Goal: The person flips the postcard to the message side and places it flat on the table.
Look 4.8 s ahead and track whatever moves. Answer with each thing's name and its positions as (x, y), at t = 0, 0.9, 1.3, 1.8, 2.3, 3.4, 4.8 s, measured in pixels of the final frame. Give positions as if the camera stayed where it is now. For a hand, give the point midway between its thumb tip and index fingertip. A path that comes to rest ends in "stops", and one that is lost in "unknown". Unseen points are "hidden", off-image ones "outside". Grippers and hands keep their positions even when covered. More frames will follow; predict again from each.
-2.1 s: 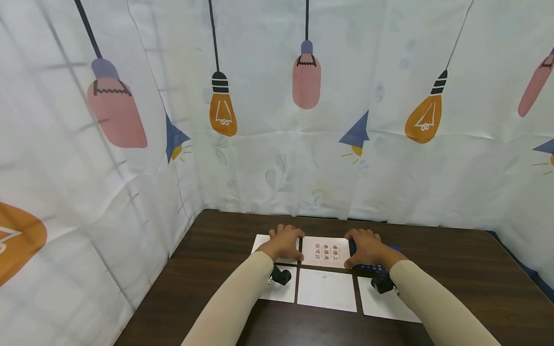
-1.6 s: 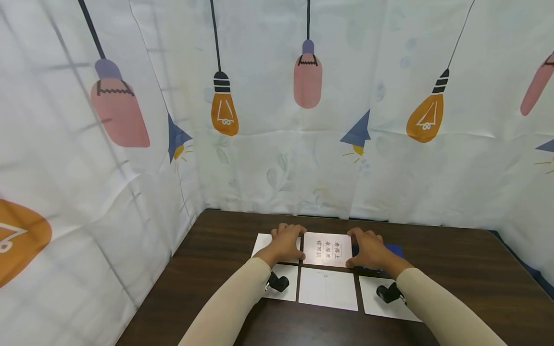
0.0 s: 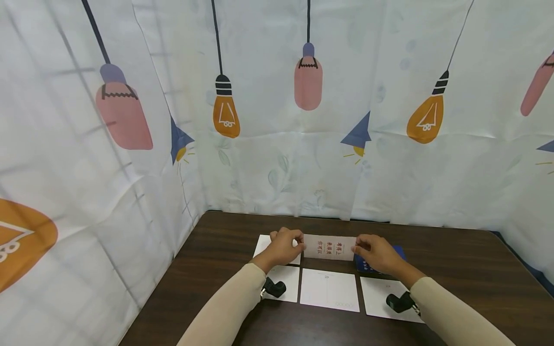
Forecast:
left hand: (296, 248) (296, 250) (296, 250) (298, 252) (299, 256) (299, 259) (317, 257)
right hand: (348, 253) (346, 257) (347, 257) (345, 258) (342, 261) (342, 264) (358, 260)

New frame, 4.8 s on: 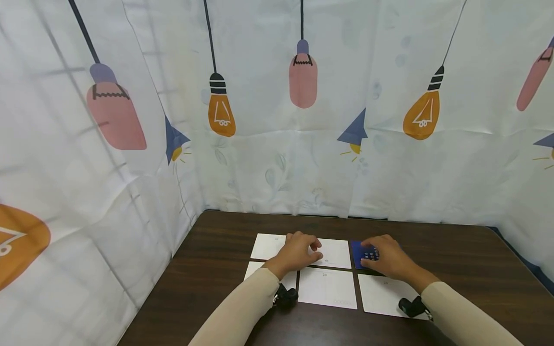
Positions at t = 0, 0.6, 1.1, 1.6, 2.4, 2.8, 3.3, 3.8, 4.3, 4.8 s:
left hand: (314, 255) (327, 257) (332, 256) (342, 255) (350, 254) (348, 255) (349, 254) (350, 249) (348, 241) (348, 247)
right hand: (355, 258) (368, 258) (380, 259) (387, 258) (393, 260) (392, 259) (391, 259) (395, 249) (398, 247) (404, 257)

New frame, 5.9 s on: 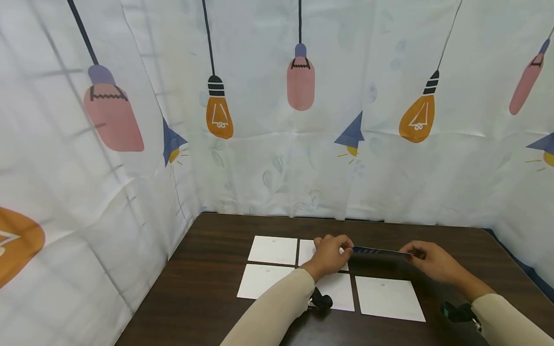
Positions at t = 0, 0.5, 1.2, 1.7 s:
left hand: (346, 252) (345, 255) (349, 261) (348, 263)

